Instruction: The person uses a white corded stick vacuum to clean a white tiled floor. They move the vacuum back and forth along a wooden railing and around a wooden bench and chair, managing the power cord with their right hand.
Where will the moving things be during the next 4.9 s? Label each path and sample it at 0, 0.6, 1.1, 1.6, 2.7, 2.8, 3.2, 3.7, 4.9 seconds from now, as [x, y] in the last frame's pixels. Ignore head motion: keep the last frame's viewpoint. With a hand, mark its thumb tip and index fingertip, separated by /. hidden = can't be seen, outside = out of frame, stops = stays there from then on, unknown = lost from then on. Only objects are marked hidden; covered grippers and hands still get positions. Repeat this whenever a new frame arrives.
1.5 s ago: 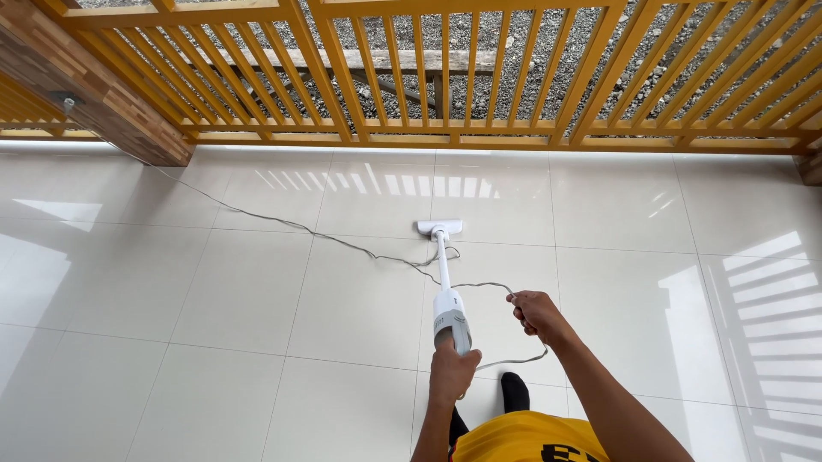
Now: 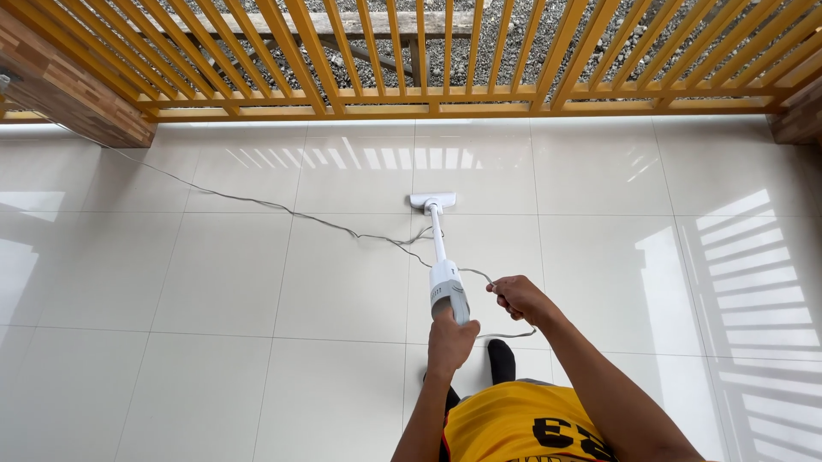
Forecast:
white stick vacuum: [443, 267] [453, 267] [457, 275] [447, 260] [503, 140] [502, 144] [488, 132] [398, 219] [432, 446]
grey power cord: [489, 282] [502, 283] [499, 280] [489, 272] [521, 162] [518, 166] [511, 176] [451, 212] [350, 360]
left hand: [470, 330]/[462, 324] [475, 334]/[468, 327] [476, 341]/[464, 342] [460, 322]/[445, 324] [512, 189]/[503, 196] [518, 186]/[498, 191] [489, 187]/[485, 189] [452, 299]/[456, 311] [515, 443]/outside
right hand: [497, 288]/[491, 289] [509, 291]/[503, 291] [501, 286]/[496, 291] [493, 277]/[484, 280] [523, 166]/[519, 170] [523, 170]/[517, 175] [520, 180]/[509, 186] [466, 220]/[457, 218] [359, 364]/[355, 369]

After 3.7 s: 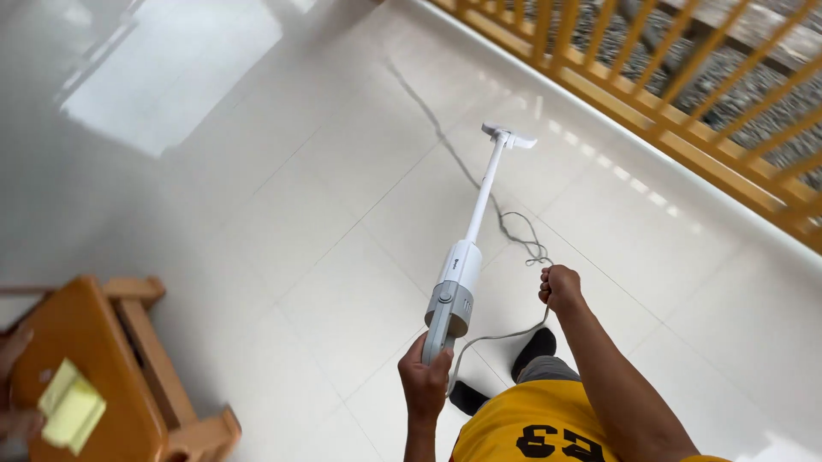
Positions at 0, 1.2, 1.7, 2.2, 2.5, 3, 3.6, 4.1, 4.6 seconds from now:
white stick vacuum: [466, 248] [357, 421] [356, 417] [355, 400] [361, 402] [397, 408] outside outside outside
grey power cord: [546, 262] [358, 310] [352, 301] [369, 308] [375, 296] [391, 305] [431, 372] outside [604, 458]
left hand: [449, 351]/[441, 363] outside outside [407, 460]/outside [414, 458]/outside [460, 460]/outside outside outside outside
right hand: [554, 280]/[546, 272] [361, 319]/[357, 318] [359, 310]/[350, 309] [379, 317]/[367, 315] [389, 307]/[377, 304] [403, 314]/[393, 315] [440, 385]/[430, 389] outside outside

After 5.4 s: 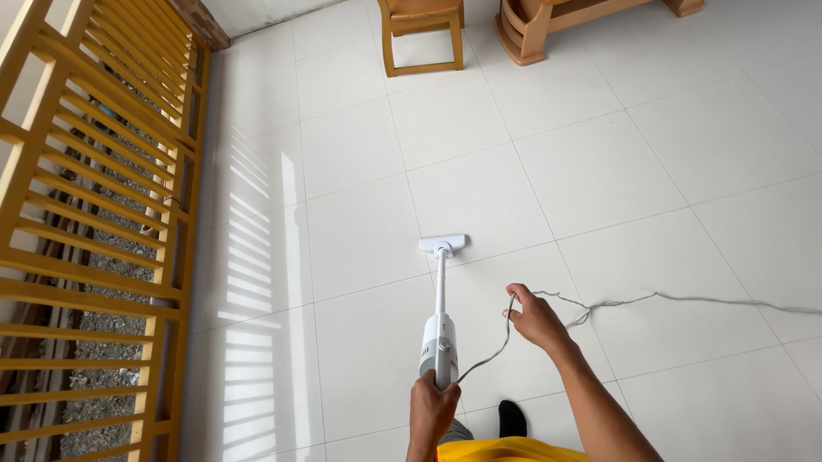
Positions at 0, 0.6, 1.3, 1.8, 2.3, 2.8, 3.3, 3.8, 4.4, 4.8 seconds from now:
white stick vacuum: [439, 318] [420, 341] [407, 361] [401, 359] [401, 360] [393, 370] [387, 366] stops
grey power cord: [534, 293] [508, 347] [496, 360] [489, 352] [491, 356] [490, 360] [480, 354] [475, 356] stops
left hand: [450, 391]/[441, 396] [426, 408]/[412, 415] [437, 424]/[425, 427] [427, 417]/[413, 428] [432, 421]/[419, 429] [416, 435]/[403, 445] [408, 434]/[399, 429] [410, 425]/[396, 438] [414, 427]/[403, 435] [417, 427]/[406, 431]
right hand: [508, 312]/[509, 294] [515, 368]/[524, 346] [478, 355]/[491, 369] [472, 348]/[483, 360] [473, 351]/[483, 364] [472, 356]/[482, 369] [463, 353]/[468, 360] [457, 351]/[469, 366] [456, 353]/[468, 370] [457, 359]/[469, 372]

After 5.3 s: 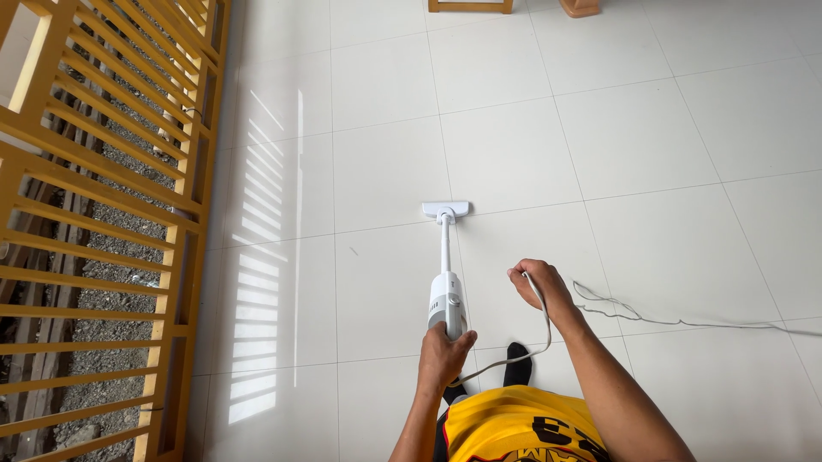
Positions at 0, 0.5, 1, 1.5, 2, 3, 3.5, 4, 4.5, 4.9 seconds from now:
grey power cord: [527, 276] [528, 276] [531, 278] [529, 276] [528, 273] [531, 278] [529, 278] [534, 281] [555, 286] [550, 285]
right hand: [510, 271]/[518, 286] [512, 271]/[520, 285] [516, 273]/[522, 286] [513, 272]/[521, 287] [514, 268]/[521, 283] [516, 273]/[522, 286] [514, 273]/[519, 286] [518, 274]/[522, 287] [542, 280]/[539, 292] [536, 278]/[538, 293]

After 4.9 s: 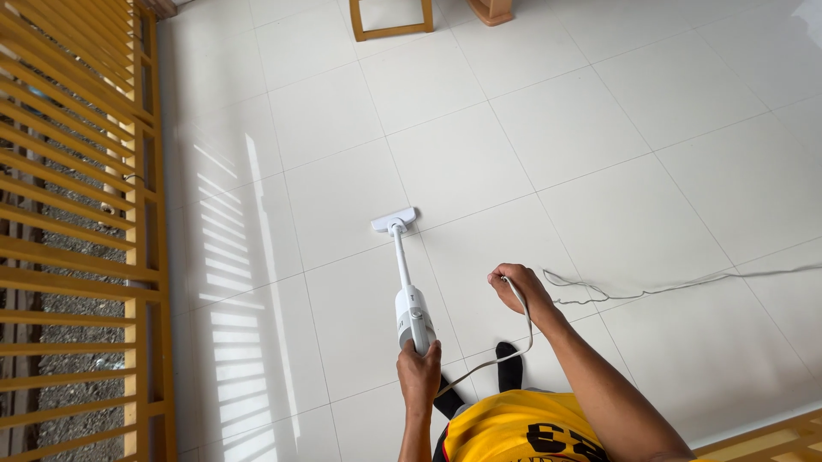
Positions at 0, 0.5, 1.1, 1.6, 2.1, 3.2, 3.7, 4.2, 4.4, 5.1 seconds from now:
white stick vacuum: [408, 290] [396, 295] [385, 289] [381, 291] [358, 304] [292, 160] [280, 132] [258, 104] [243, 112] [272, 89]
grey power cord: [506, 280] [490, 282] [484, 276] [477, 273] [455, 262] [372, 136] [353, 105] [332, 113] [328, 101] [342, 89]
left hand: [434, 343]/[428, 352] [431, 348]/[419, 350] [418, 338]/[406, 340] [414, 339]/[407, 347] [385, 355]/[379, 369] [309, 197]/[305, 204] [290, 169]/[290, 174] [263, 139]/[264, 148] [244, 143]/[246, 154] [258, 132]/[249, 131]
right hand: [491, 276]/[497, 290] [476, 279]/[476, 287] [472, 274]/[470, 282] [463, 271]/[463, 280] [439, 251]/[437, 256] [355, 125]/[353, 130] [341, 96]/[338, 100] [321, 103]/[321, 105] [316, 92]/[316, 94] [332, 79]/[331, 87]

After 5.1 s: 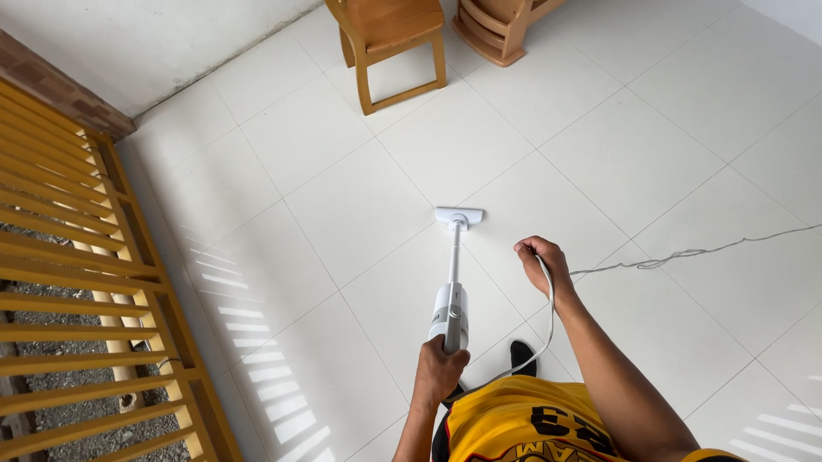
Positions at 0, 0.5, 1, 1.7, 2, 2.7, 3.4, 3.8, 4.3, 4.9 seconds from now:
white stick vacuum: [452, 287] [468, 271] [475, 274] [509, 228] [522, 188] [617, 99] [679, 54] [756, 38] outside outside
grey power cord: [539, 259] [548, 263] [546, 268] [557, 242] [579, 201] [658, 182] [686, 141] [770, 117] outside outside
left hand: [462, 357]/[448, 359] [476, 339]/[466, 339] [472, 348]/[470, 344] [485, 289]/[482, 289] [496, 240]/[491, 242] [579, 142]/[571, 142] [623, 76]/[618, 81] [703, 60]/[697, 66] [816, 31]/[810, 30] outside
right hand: [520, 249]/[516, 256] [528, 252]/[525, 260] [527, 257]/[524, 259] [540, 227]/[537, 229] [562, 184]/[559, 187] [656, 169]/[650, 178] [687, 130]/[679, 140] [769, 105]/[759, 115] outside outside

